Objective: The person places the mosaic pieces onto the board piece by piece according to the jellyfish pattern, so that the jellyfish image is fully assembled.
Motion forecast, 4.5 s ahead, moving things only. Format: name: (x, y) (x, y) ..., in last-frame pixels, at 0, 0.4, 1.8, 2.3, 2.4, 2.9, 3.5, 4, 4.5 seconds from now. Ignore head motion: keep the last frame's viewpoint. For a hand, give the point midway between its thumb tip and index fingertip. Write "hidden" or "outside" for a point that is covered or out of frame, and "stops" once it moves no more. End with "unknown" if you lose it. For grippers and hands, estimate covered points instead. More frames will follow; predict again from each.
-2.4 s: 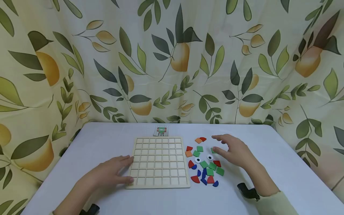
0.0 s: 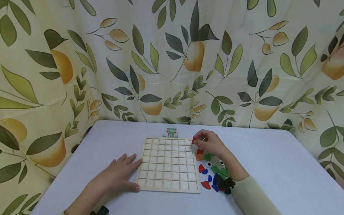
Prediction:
red quarter-circle tile: (194, 140) (188, 141) (180, 147) stops
right hand: (200, 140) (194, 141) (187, 147) (188, 148) (190, 144) (208, 143) (218, 153) (218, 152) (215, 148)

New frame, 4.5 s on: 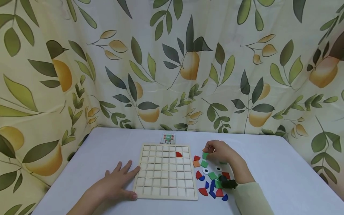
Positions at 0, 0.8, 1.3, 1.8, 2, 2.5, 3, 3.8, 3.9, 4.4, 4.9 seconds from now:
green square tile: (205, 156) (195, 149) (187, 151) (183, 153) (183, 151) (179, 144) (173, 142) (171, 152) stops
right hand: (212, 154) (202, 147) (194, 150) (191, 151) (190, 150) (187, 143) (181, 140) (179, 151) (179, 153) (191, 146) (207, 159)

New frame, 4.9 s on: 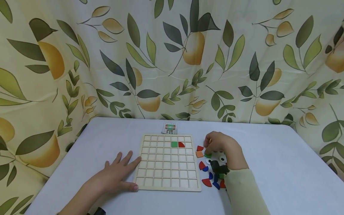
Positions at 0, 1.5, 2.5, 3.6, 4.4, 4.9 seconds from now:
green square tile: (208, 155) (204, 145) (185, 141) (171, 145) (168, 144) (166, 144)
right hand: (211, 151) (210, 145) (192, 139) (178, 143) (177, 145) (175, 148)

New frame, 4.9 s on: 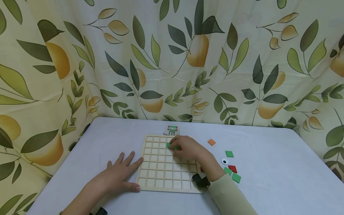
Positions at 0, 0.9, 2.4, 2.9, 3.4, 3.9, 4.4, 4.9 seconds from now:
green square tile: (230, 154) (230, 154) (226, 148) (217, 142) (210, 141) (190, 133) (177, 136) (165, 140)
right hand: (177, 150) (213, 132) (230, 151) (221, 140) (215, 139) (196, 132) (183, 134) (172, 138)

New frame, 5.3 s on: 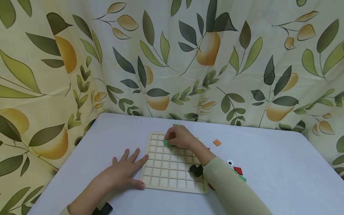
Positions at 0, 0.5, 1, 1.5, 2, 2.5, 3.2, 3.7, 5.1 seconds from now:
red quarter-circle tile: (207, 151) (207, 151) (207, 151) (207, 151) (209, 149) (214, 151) (208, 149) (198, 143) (160, 144)
right hand: (172, 141) (174, 139) (212, 136) (213, 150) (215, 150) (217, 154) (212, 149) (203, 143) (166, 142)

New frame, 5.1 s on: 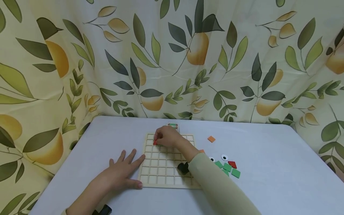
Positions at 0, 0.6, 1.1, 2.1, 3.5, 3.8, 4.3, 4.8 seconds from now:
orange square tile: (211, 139) (211, 139) (211, 139) (214, 150) (194, 129) (187, 142) (185, 149) (185, 150)
right hand: (162, 141) (164, 139) (214, 134) (218, 148) (200, 129) (194, 141) (192, 149) (191, 150)

